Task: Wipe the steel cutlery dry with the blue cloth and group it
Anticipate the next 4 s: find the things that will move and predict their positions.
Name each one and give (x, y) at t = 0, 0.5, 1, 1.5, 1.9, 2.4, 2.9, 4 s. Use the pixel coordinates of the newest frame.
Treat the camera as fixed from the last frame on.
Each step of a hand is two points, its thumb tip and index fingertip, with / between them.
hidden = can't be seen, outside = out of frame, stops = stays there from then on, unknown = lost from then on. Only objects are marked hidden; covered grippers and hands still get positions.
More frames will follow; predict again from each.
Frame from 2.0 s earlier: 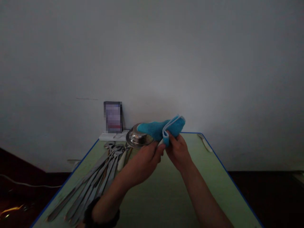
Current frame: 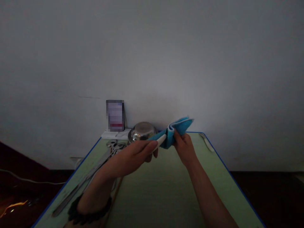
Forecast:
blue cloth: (173, 132) (171, 141) (168, 127) (176, 123) (185, 128) (169, 126) (188, 128) (172, 127)
white-handled steel fork: (161, 140) (157, 146) (162, 142) (164, 133) (161, 132) (162, 144) (169, 137) (158, 133)
left hand: (158, 143)/(156, 158) (153, 147)/(145, 160) (160, 144)/(155, 159) (156, 139)/(156, 153) (154, 140)/(152, 139) (166, 147)/(164, 144) (161, 148)/(158, 144) (155, 141)/(151, 140)
right hand: (173, 131)/(169, 138) (170, 140)/(169, 140) (171, 132)/(170, 129) (193, 123)/(181, 120) (191, 131)/(182, 125) (173, 133)/(168, 130) (191, 123)/(186, 124) (181, 125)/(175, 122)

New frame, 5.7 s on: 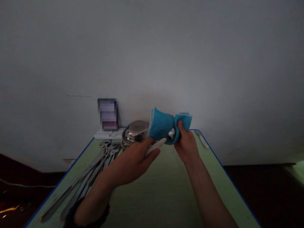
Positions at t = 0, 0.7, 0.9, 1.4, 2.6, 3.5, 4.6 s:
blue cloth: (169, 125) (165, 124) (160, 127) (160, 131) (170, 125) (179, 123) (170, 133)
white-handled steel fork: (162, 142) (153, 133) (156, 139) (159, 146) (159, 135) (165, 131) (151, 142)
left hand: (158, 150)/(158, 146) (155, 141)/(146, 161) (158, 143)/(148, 163) (163, 147)/(152, 169) (149, 147)/(154, 136) (145, 139)/(147, 136) (150, 149)/(146, 149)
right hand: (179, 120)/(173, 123) (176, 122)/(161, 121) (164, 130)/(159, 129) (165, 129)/(161, 133) (171, 125)/(170, 125) (178, 122)/(178, 121) (164, 134)/(163, 132)

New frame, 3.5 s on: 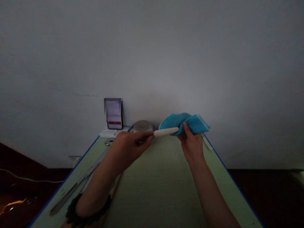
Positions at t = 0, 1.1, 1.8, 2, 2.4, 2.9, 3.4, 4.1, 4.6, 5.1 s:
blue cloth: (184, 124) (176, 134) (181, 132) (177, 132) (172, 138) (153, 153) (167, 135) (165, 160) (169, 166) (183, 169)
white-handled steel fork: (171, 131) (156, 142) (150, 127) (151, 133) (150, 136) (144, 129) (150, 136) (153, 143) (159, 147) (162, 147)
left hand: (152, 139)/(153, 136) (156, 149)/(151, 149) (149, 133)/(155, 132) (154, 136)/(151, 120) (149, 130)/(142, 118) (152, 130)/(141, 121) (149, 129)/(145, 128) (149, 137)/(150, 143) (160, 143)/(157, 146) (153, 139)/(151, 144)
right hand: (184, 123)/(184, 122) (170, 135)/(169, 133) (183, 132)/(182, 127) (181, 130)/(180, 127) (174, 136)/(172, 133) (158, 144)/(153, 140) (175, 135)/(170, 130) (158, 147)/(162, 152) (161, 150)/(162, 155) (171, 156)/(173, 158)

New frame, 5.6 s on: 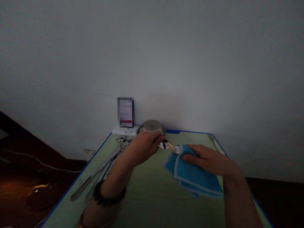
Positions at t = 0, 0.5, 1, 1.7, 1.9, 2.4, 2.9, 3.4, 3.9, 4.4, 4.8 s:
blue cloth: (194, 172) (193, 171) (183, 169) (189, 167) (183, 167) (180, 164) (187, 168) (190, 171) (178, 167) (191, 170) (180, 166)
white-handled steel fork: (172, 148) (173, 146) (172, 148) (173, 145) (172, 147) (167, 144) (168, 141) (168, 144) (165, 143) stops
left hand: (164, 138)/(162, 144) (163, 136)/(164, 138) (171, 154)/(176, 141) (166, 145)/(164, 136) (171, 153)/(169, 145) (171, 147)/(163, 154) (158, 131)/(151, 144) (162, 137)/(155, 149) (163, 138)/(156, 149) (154, 132)/(147, 145) (156, 133)/(149, 145)
right hand: (182, 157)/(182, 160) (186, 154)/(187, 160) (177, 152)/(178, 159) (180, 152)/(184, 158) (176, 149)/(180, 156) (171, 146)/(173, 152) (179, 153)/(181, 157) (178, 153)/(181, 160) (170, 152)/(176, 159) (182, 153)/(185, 156) (174, 152)/(176, 156)

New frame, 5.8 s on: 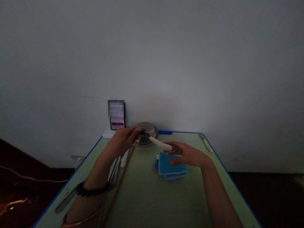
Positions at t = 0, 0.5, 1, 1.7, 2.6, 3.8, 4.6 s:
blue cloth: (171, 166) (173, 166) (173, 166) (173, 166) (173, 166) (166, 167) (185, 129)
white-handled steel fork: (156, 142) (200, 135) (199, 140) (202, 139) (203, 145) stops
left hand: (141, 130)/(139, 139) (172, 156)/(172, 145) (173, 168)/(174, 159) (173, 169)/(174, 159) (157, 154)/(154, 157) (131, 153)/(126, 153) (150, 140)/(148, 141)
right hand: (168, 164)/(161, 145) (201, 142)/(198, 141) (202, 144)/(198, 140) (204, 145)/(201, 142) (171, 153)/(169, 151) (159, 166)/(157, 161) (191, 123)/(192, 121)

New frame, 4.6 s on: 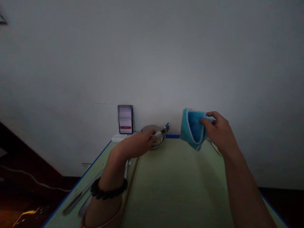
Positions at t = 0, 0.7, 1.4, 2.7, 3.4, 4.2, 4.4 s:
blue cloth: (194, 127) (194, 134) (169, 138) (181, 122) (181, 122) (179, 124) (173, 127)
white-handled steel utensil: (160, 133) (160, 138) hidden (166, 126) (179, 135) (177, 133) (170, 134)
left hand: (158, 138)/(155, 141) (158, 141)/(154, 146) (159, 138)/(160, 143) (165, 129)/(162, 137) (179, 138)/(175, 146) (180, 138)/(174, 149) (174, 135)/(168, 147)
right hand: (200, 118)/(201, 117) (192, 117)/(193, 123) (165, 138)/(165, 128) (196, 114)/(185, 113) (191, 118)/(186, 118) (191, 119)/(185, 124) (179, 124)/(175, 126)

